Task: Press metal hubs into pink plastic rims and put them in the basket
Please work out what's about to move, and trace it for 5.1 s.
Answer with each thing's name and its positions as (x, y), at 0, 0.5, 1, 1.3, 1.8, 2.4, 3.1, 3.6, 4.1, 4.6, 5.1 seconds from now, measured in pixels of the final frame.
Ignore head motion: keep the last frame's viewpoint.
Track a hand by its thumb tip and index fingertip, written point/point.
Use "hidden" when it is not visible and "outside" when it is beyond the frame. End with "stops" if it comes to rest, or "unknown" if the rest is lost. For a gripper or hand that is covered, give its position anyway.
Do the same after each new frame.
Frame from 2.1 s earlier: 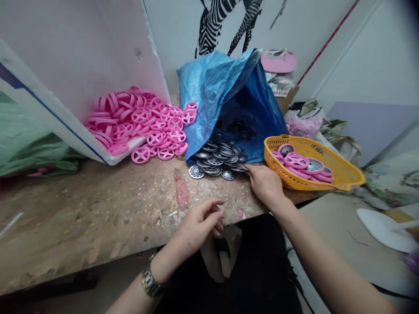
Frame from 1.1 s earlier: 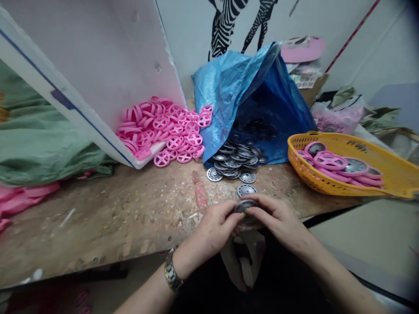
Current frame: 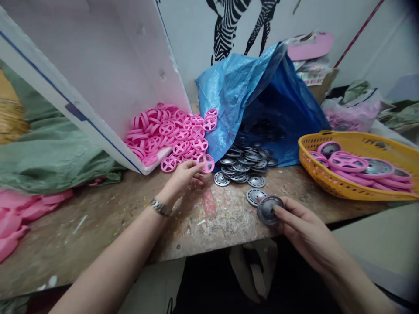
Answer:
metal hub disc: (270, 210) (261, 202) (256, 217) (255, 223) (257, 222) (259, 223) (348, 170) hidden hidden hidden hidden
pink plastic rim: (205, 163) (242, 209) (255, 214) (255, 220) (258, 220) (260, 224) (352, 167) hidden hidden hidden hidden
metal hub disc: (256, 197) (256, 197) (256, 197) (256, 197) (256, 197) (256, 197) (256, 197) (258, 198) (261, 200) (254, 231) (264, 246)
left hand: (204, 165)/(204, 171) (244, 210)/(240, 210) (251, 220)/(254, 216) (257, 225)/(259, 223) (257, 221)/(261, 217) (257, 229)/(260, 213) (256, 222)/(257, 202) (242, 218)/(246, 212) (241, 220)/(238, 202) (246, 235)/(248, 245) (198, 156)/(194, 155)
right hand: (273, 206)/(269, 209) (260, 200)/(263, 203) (256, 216)/(253, 207) (255, 226)/(256, 222) (255, 222)/(257, 218) (265, 219)/(263, 222) (354, 171)/(357, 168) (265, 204)/(261, 192) (269, 200)/(259, 198) (255, 236)/(254, 238) (266, 245)/(266, 251)

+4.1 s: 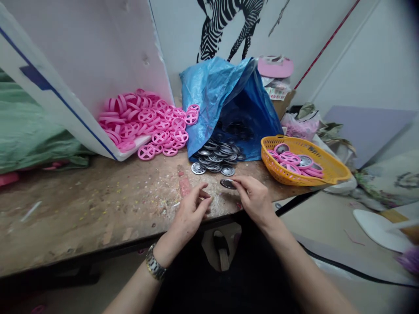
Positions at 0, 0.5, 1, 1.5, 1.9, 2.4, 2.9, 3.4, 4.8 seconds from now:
metal hub disc: (228, 184) (220, 208) (227, 218) (224, 224) (230, 214) (236, 186) (237, 196) (240, 200) (244, 208)
pink plastic rim: hidden hidden (176, 137) (179, 140) (180, 139) (225, 187) (234, 194) (237, 199) (242, 207)
left hand: (211, 198)/(210, 187) (214, 208)/(214, 217) (177, 146)/(174, 145) (179, 134)/(175, 133) (180, 135)/(177, 140) (224, 183)/(222, 183) (230, 192)/(231, 191) (235, 194)/(232, 193) (239, 204)/(238, 202)
right hand: (233, 183)/(227, 183) (221, 209)/(220, 212) (228, 215)/(228, 221) (224, 221)/(225, 228) (231, 211)/(229, 217) (237, 184)/(235, 181) (237, 195)/(233, 190) (240, 201)/(234, 191) (243, 206)/(245, 200)

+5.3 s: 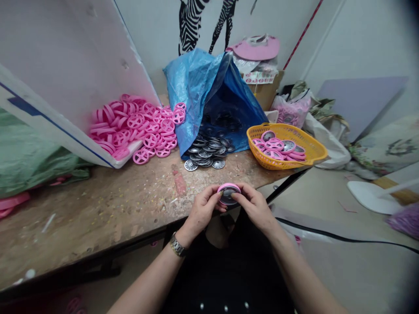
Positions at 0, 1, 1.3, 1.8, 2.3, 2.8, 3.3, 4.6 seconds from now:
metal hub disc: (228, 195) (225, 184) (227, 183) (226, 184) (278, 140) (286, 152) stops
pink plastic rim: (228, 193) (225, 182) (227, 181) (226, 182) (279, 139) (286, 152) stops
metal hub disc: hidden hidden hidden hidden hidden hidden (215, 143) (210, 171)
left hand: (224, 193)/(226, 190) (226, 189)/(227, 178) (226, 187)/(228, 177) (227, 191)/(224, 173) (227, 189)/(227, 174) (219, 187)/(223, 180) (216, 187)/(220, 182) (209, 175)/(208, 180)
right hand: (232, 193)/(228, 191) (229, 187)/(226, 183) (231, 185)/(228, 182) (232, 188)/(226, 179) (279, 148)/(281, 136) (233, 152)/(228, 147) (221, 146)/(216, 144) (219, 175)/(215, 162)

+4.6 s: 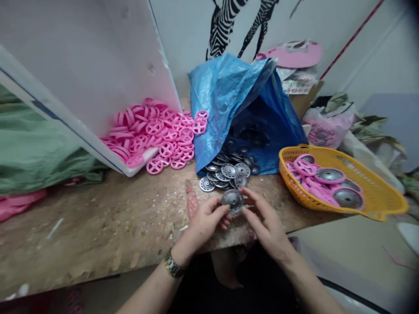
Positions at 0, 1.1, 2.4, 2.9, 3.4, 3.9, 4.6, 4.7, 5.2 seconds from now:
metal hub disc: (232, 201) (241, 214) (246, 205) (241, 212) (241, 220) (237, 214) (296, 195) hidden hidden
pink plastic rim: hidden (180, 151) (237, 208) (239, 209) (241, 215) (238, 213) (296, 193) hidden hidden
left hand: (231, 206)/(229, 211) (185, 150)/(186, 153) (234, 220)/(234, 201) (239, 217)/(240, 211) (238, 216)/(240, 221) (238, 221)/(239, 203) (228, 201)/(227, 183) (210, 183)/(211, 173) (188, 160)/(188, 161)
right hand: (244, 209)/(240, 189) (244, 213)/(242, 215) (247, 202)/(248, 203) (243, 211)/(242, 203) (242, 220)/(243, 219) (242, 218)/(240, 210) (301, 199)/(300, 185) unknown

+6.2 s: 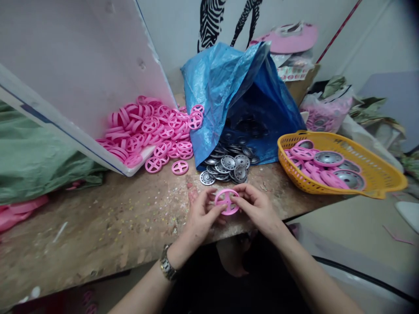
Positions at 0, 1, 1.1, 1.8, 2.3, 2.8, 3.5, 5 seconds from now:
pink plastic rim: (227, 201) (225, 204) (225, 204) (224, 202) (236, 209) (247, 241) (243, 251) hidden
metal hub disc: (240, 173) (249, 176) (249, 176) (254, 185) (238, 214) (249, 256) (245, 261) hidden
left hand: (226, 205)/(220, 193) (228, 202)/(223, 203) (228, 202)/(223, 203) (228, 202)/(223, 201) (238, 216)/(239, 210) (245, 245)/(247, 244) (245, 270)/(246, 238) (216, 213)/(222, 207)
right hand: (231, 196)/(230, 195) (246, 178)/(247, 168) (246, 178)/(249, 166) (252, 184)/(248, 184) (239, 213)/(235, 206) (247, 252)/(249, 251) (245, 264)/(243, 248) (303, 165)/(304, 149)

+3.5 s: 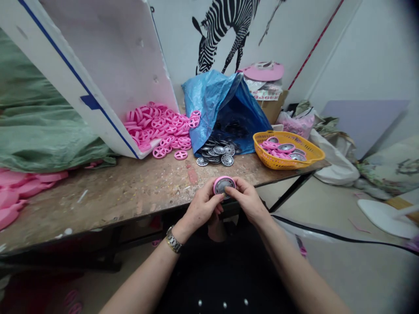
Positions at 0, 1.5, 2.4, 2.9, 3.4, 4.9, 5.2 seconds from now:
pink plastic rim: (181, 154) (181, 154) (181, 155) (201, 161) (210, 168) (216, 168) (217, 167)
metal hub disc: (227, 160) (227, 160) (227, 160) (220, 161) (212, 172) (216, 171) (218, 170)
left hand: (225, 194)/(226, 181) (208, 175)/(212, 173) (188, 156)/(181, 148) (205, 169)/(201, 145) (215, 177)/(210, 151) (216, 175)/(216, 165) (215, 170)/(217, 165)
right hand: (224, 187)/(224, 185) (261, 141)/(262, 133) (229, 147)/(228, 147) (220, 151)/(224, 158) (213, 161)/(217, 164) (217, 169)/(216, 166) (218, 167)/(217, 166)

